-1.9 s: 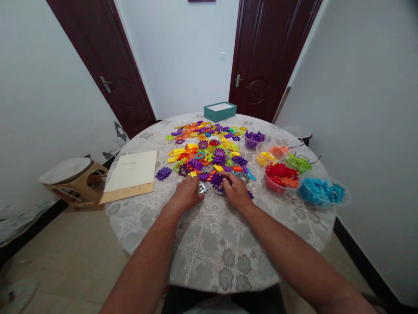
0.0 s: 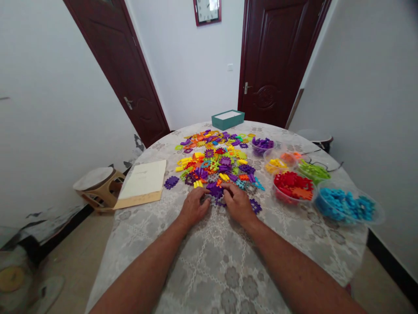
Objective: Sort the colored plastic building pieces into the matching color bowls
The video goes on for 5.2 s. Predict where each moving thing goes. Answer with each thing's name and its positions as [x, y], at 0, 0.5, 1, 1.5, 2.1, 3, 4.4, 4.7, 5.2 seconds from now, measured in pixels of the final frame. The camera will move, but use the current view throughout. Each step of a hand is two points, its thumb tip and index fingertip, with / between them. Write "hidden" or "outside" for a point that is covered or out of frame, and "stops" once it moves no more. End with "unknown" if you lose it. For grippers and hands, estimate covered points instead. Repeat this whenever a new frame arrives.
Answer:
bunch of purple gear pieces: [215, 189] [210, 189] [208, 188] [207, 189] [207, 190] [203, 187] [204, 188] [204, 189] [206, 193]
left hand: [208, 200]/[210, 194] [209, 194]/[212, 196] [207, 190]/[206, 186] [206, 191]/[206, 187] [203, 193]/[207, 186] [204, 189]/[202, 182] [202, 196]/[204, 181] [202, 196]/[205, 181] [209, 199]/[211, 188]
right hand: [226, 192]/[219, 187] [219, 196]/[214, 192] [220, 195]/[216, 193] [221, 195]/[220, 188] [222, 193]/[221, 187] [216, 198]/[209, 187] [221, 197]/[215, 188] [220, 198]/[215, 187] [217, 199]/[210, 188]

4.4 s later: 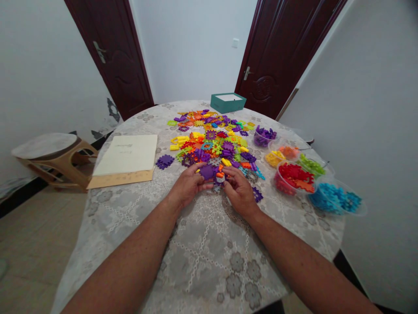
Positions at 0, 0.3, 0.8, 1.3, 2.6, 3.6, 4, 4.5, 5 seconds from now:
bunch of purple gear pieces: [208, 172] [208, 173] [212, 177] [213, 180] [211, 180] [207, 173] [208, 175] [217, 179] [214, 182]
left hand: [206, 180]/[207, 164] [207, 180]/[208, 164] [214, 184]/[216, 172] [213, 183]/[214, 173] [214, 182]/[215, 171] [204, 177]/[207, 167] [208, 178]/[209, 167] [218, 182]/[217, 171] [218, 185]/[219, 173]
right hand: [226, 183]/[222, 172] [226, 183]/[221, 172] [222, 185]/[217, 172] [255, 201]/[256, 195] [223, 180]/[219, 171] [243, 182]/[241, 175] [238, 187]/[241, 182] [227, 180]/[228, 183] [219, 186]/[217, 181]

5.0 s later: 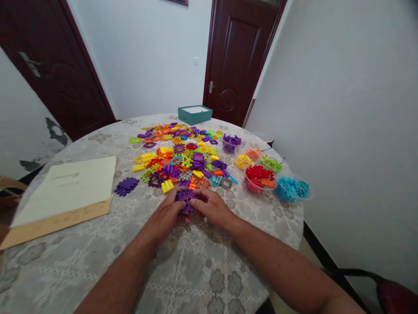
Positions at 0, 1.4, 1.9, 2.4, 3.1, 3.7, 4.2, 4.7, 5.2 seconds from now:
bunch of purple gear pieces: [185, 200] [233, 140] hidden hidden hidden hidden hidden hidden hidden
bunch of dark purple gear pieces: hidden [218, 165] [218, 165] [218, 165] [217, 165] [218, 165] [223, 162] [207, 178] [190, 189]
purple tube piece: [203, 200] [203, 200] [203, 200] [194, 201] [182, 197] [181, 197] [182, 196] [181, 196] hidden
left hand: [189, 203]/[190, 188] [185, 205]/[190, 197] [187, 206]/[192, 199] [190, 201]/[193, 194] [183, 203]/[184, 194] [180, 202]/[184, 192] [180, 202]/[184, 194] [181, 201]/[183, 191] [185, 195]/[183, 189]
right hand: [190, 203]/[189, 198] [238, 139]/[239, 138] [210, 192]/[207, 192] [192, 208]/[187, 194] [219, 169]/[216, 162] [217, 166]/[220, 166] [216, 166]/[217, 161] [208, 178]/[209, 172] [190, 193]/[191, 185]

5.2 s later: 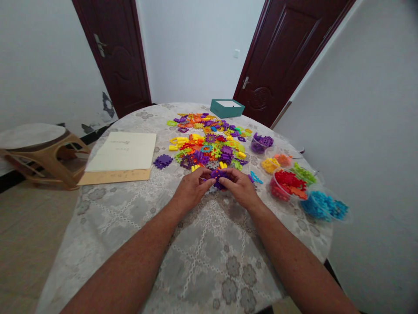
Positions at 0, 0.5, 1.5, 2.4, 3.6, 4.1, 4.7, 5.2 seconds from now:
bunch of dark purple gear pieces: [219, 176] [227, 173] [228, 178] [212, 177] [230, 165] [266, 136] [258, 136] [259, 136]
left hand: [215, 180]/[213, 174] [204, 173]/[204, 172] [199, 168]/[196, 167] [213, 178]/[214, 175] [211, 177]/[210, 174] [206, 178]/[207, 177] [207, 179]/[209, 179] [203, 179]/[206, 178]
right hand: [220, 179]/[220, 173] [227, 174]/[228, 164] [233, 178]/[230, 173] [219, 176]/[221, 176] [231, 168]/[230, 164] [266, 134]/[267, 133] [259, 131]/[262, 135] [264, 135]/[261, 135]

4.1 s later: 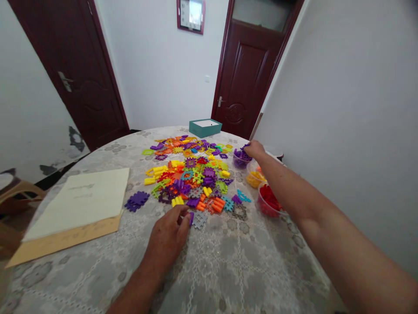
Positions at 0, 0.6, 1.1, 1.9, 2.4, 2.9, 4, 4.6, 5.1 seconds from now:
purple tube piece: [191, 218] [190, 216] [191, 218] [186, 212] [190, 208] [192, 205] [244, 143] [239, 149] hidden
left hand: [189, 215]/[191, 211] [191, 216]/[193, 214] [186, 217]/[190, 213] [188, 219]/[190, 214] [189, 215]/[190, 209] [190, 212]/[191, 199] [195, 219]/[196, 215] [197, 224]/[198, 220] [197, 224]/[198, 220]
right hand: [245, 150]/[247, 148] [239, 148]/[243, 150] [243, 151]/[242, 152] [199, 211]/[194, 204] [197, 210]/[195, 206] [193, 212]/[193, 204] [242, 143]/[246, 143] [240, 149]/[238, 147] [248, 147]/[243, 144]

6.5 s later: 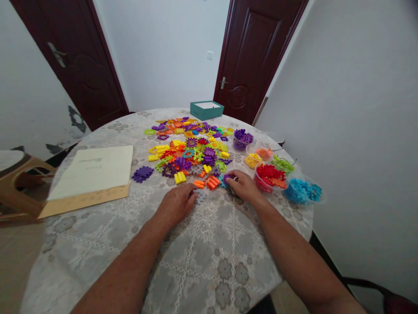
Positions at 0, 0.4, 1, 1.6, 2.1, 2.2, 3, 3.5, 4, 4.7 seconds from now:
purple tube piece: [229, 178] [242, 148] [243, 126] hidden hidden hidden hidden hidden hidden hidden
left hand: [195, 195]/[197, 193] [195, 196]/[197, 194] [194, 198]/[198, 195] [195, 198]/[198, 195] [196, 196]/[198, 193] [196, 196]/[198, 193] [197, 197]/[199, 193] [200, 189]/[199, 179] [192, 179]/[187, 184] [188, 182]/[186, 175]
right hand: [228, 179]/[225, 178] [246, 149]/[244, 147] [243, 126]/[244, 125] [240, 127]/[237, 129] [224, 177]/[223, 176] [224, 177]/[223, 176] [218, 179]/[216, 170] [219, 177]/[219, 181] [236, 193]/[232, 185] [231, 190]/[226, 185]

